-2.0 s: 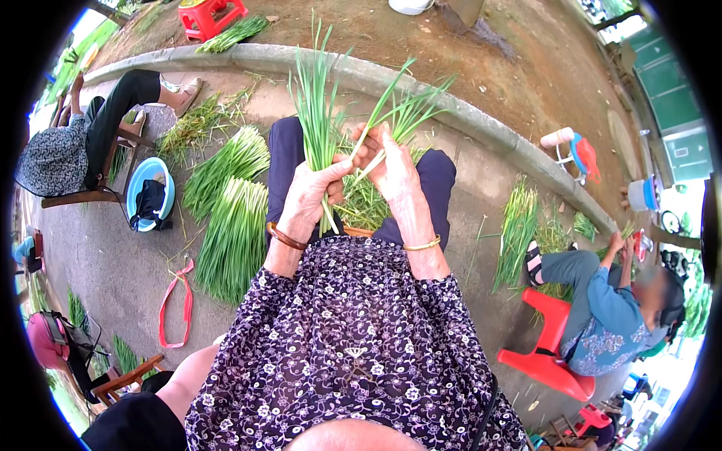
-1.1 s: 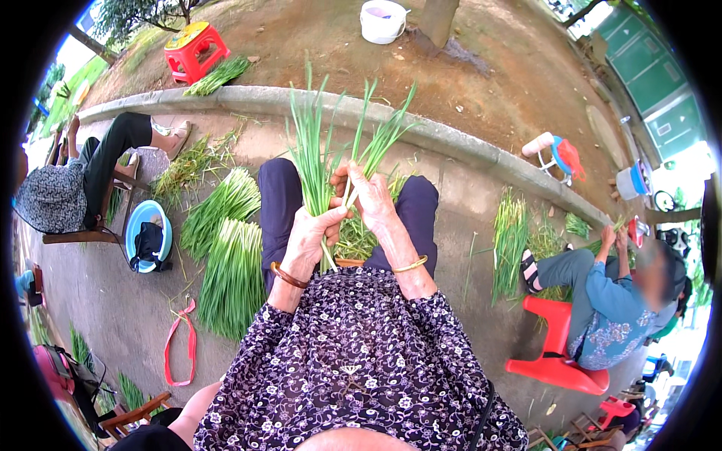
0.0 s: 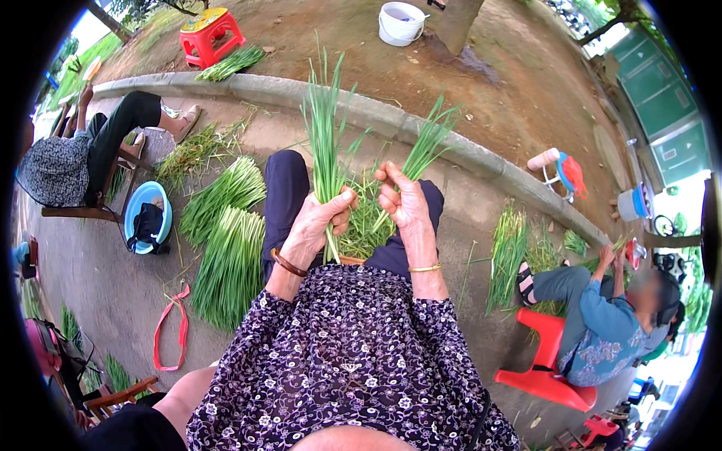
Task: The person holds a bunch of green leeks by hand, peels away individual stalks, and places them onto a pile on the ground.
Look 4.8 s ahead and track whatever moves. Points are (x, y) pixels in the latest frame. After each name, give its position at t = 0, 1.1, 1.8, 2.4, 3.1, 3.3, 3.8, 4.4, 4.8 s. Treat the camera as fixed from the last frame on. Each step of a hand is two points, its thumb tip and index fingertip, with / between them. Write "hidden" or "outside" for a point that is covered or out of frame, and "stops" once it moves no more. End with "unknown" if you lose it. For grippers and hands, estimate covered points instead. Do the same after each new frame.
bunch of green leeks: (326, 163) (290, 162) (318, 161) (318, 164) (295, 154) (299, 153) (313, 153) stops
bunch of green leeks: (417, 160) (402, 177) (390, 176) (384, 170) (395, 163) (393, 173) (371, 167) (375, 167) (383, 168)
left hand: (347, 191)/(351, 196) (303, 163)/(307, 174) (346, 187)/(344, 183) (350, 193)/(346, 182) (317, 161)/(318, 165) (324, 165)/(321, 167) (342, 170)/(339, 172) unknown
right hand: (393, 164)/(385, 167) (381, 193)/(373, 186) (358, 193)/(356, 194) (355, 189)/(354, 194) (375, 181)/(371, 188) (371, 180)/(368, 187) (355, 187)/(351, 189) (362, 185)/(355, 187) (359, 185)/(357, 182)

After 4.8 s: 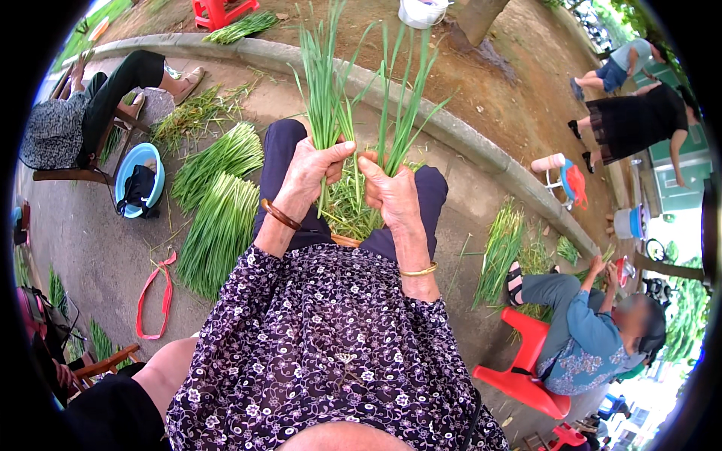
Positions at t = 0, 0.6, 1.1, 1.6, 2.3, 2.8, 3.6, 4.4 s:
bunch of green leeks: (324, 122) (329, 120) (302, 107) (300, 103) (333, 127) (333, 133) (343, 149) (335, 127)
bunch of green leeks: (394, 149) (388, 145) (392, 153) (381, 163) (387, 148) (403, 146) (417, 146) (384, 150)
left hand: (351, 143)/(348, 143) (355, 142)/(348, 144) (331, 115)/(326, 118) (327, 111)/(327, 113) (355, 151)/(355, 149) (357, 156)/(357, 157) (363, 174)/(364, 175) (345, 135)/(353, 140)
right hand: (366, 163)/(364, 160) (365, 164)/(366, 167) (373, 163)/(367, 171) (366, 184)/(361, 192) (376, 150)/(362, 154) (389, 145)/(376, 145) (405, 142)/(393, 144) (350, 169)/(354, 168)

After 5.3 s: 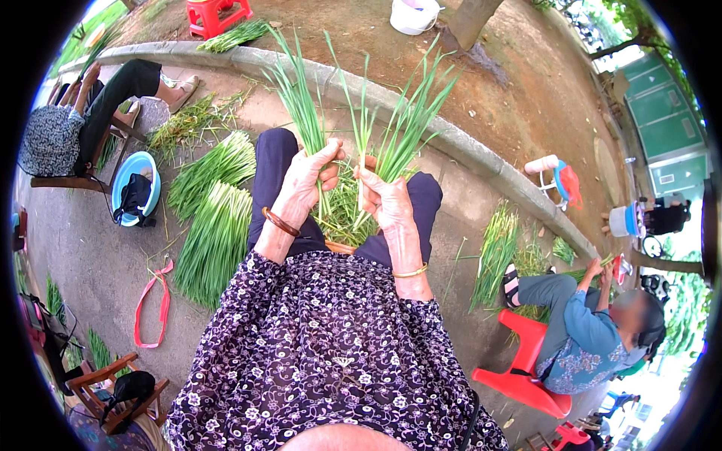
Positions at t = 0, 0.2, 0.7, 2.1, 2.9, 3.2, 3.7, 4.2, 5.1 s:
bunch of green leeks: (310, 130) (314, 136) (315, 136) (320, 133) (303, 123) (307, 128) (300, 126) (279, 125) (321, 136)
bunch of green leeks: (395, 156) (395, 156) (385, 154) (376, 156) (376, 159) (369, 157) (362, 157) (372, 164) (370, 157)
left hand: (334, 145)/(340, 145) (340, 153)/(342, 153) (343, 155)/(340, 149) (344, 155)/(342, 150) (337, 142)/(328, 140) (339, 144)/(329, 142) (331, 141)/(326, 141) (309, 132)/(309, 133) (343, 166)/(343, 166)
right hand: (364, 171)/(363, 162) (362, 173)/(361, 163) (361, 171)/(354, 169) (357, 177)/(350, 174) (354, 184)/(346, 178) (345, 178)/(345, 177) (343, 170)/(335, 176) (354, 179)/(345, 186) (356, 154)/(341, 151)

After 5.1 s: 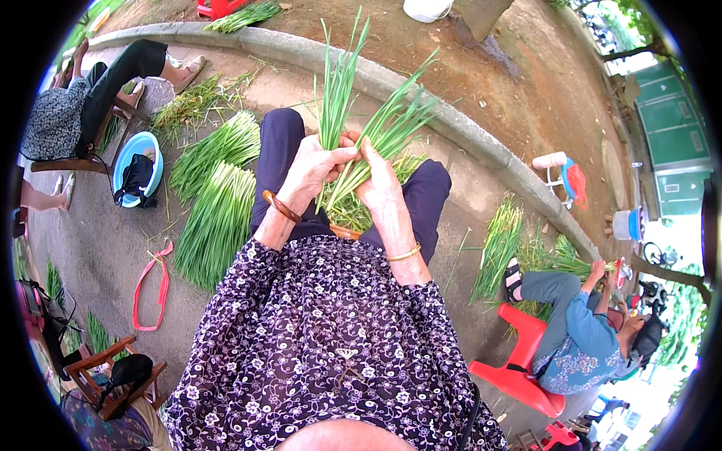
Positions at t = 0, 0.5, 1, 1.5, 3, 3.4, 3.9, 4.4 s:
bunch of green leeks: (381, 141) (396, 142) (385, 138) (377, 137) (388, 142) (379, 145) stops
left hand: (353, 150)/(352, 149) (346, 144)/(349, 146) (330, 132)/(345, 137) (337, 132)/(352, 137) (344, 132)/(348, 132) (344, 132)/(347, 133) (352, 148)/(351, 150) (343, 140)/(349, 146)
right hand: (366, 138)/(351, 134) (380, 141)/(372, 141) (356, 155)/(353, 158) (344, 164)/(346, 160) (357, 165)/(357, 160) (363, 154)/(348, 154) (360, 152)/(345, 152) (368, 151)/(351, 156)

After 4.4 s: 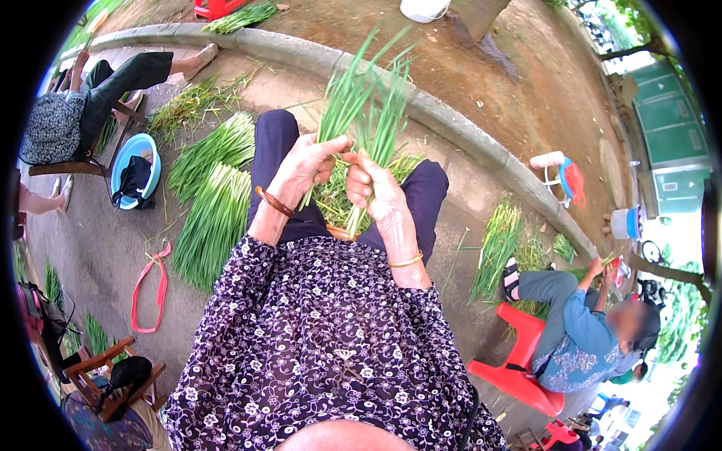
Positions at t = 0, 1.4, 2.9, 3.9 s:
bunch of green leeks: (336, 118) (320, 140) (328, 137) (315, 126)
bunch of green leeks: (381, 144) (389, 140) (397, 142) (382, 144)
left hand: (342, 140)/(347, 146) (343, 167)/(345, 170) (350, 180)/(347, 180) (324, 132)/(345, 139)
right hand: (366, 151)/(349, 157) (358, 155)/(361, 154) (389, 138)/(372, 132) (354, 163)/(353, 162)

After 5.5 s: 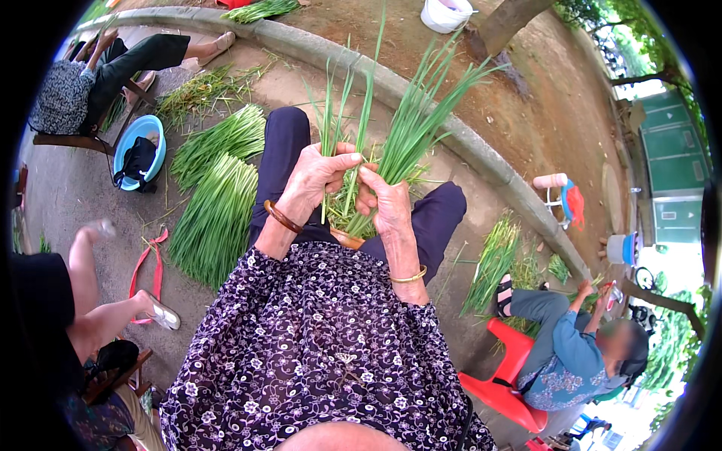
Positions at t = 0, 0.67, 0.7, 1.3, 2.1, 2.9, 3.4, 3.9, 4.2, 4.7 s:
bunch of green leeks: (329, 133) (307, 133) (307, 132) (316, 128) (336, 140) (332, 137) (335, 137) (347, 145) (314, 130) (349, 118)
bunch of green leeks: (400, 152) (401, 162) (401, 161) (385, 161) (379, 161) (396, 158) (381, 153) (395, 154) (414, 156) (396, 151)
left hand: (357, 155)/(353, 152) (329, 131)/(336, 136) (330, 132)/(337, 137) (342, 135)/(344, 135) (355, 159)/(353, 161) (344, 139)/(356, 152) (343, 135)/(363, 144) (357, 154)/(366, 158) (328, 140)/(335, 146) (360, 137)/(365, 147)
right hand: (367, 167)/(366, 167) (375, 168)/(370, 173) (376, 167)/(370, 173) (358, 180)/(351, 182) (366, 170)/(346, 172) (376, 164)/(365, 170) (347, 177)/(349, 173) (362, 175)/(363, 172) (380, 169)/(379, 167) (367, 175)/(364, 173)

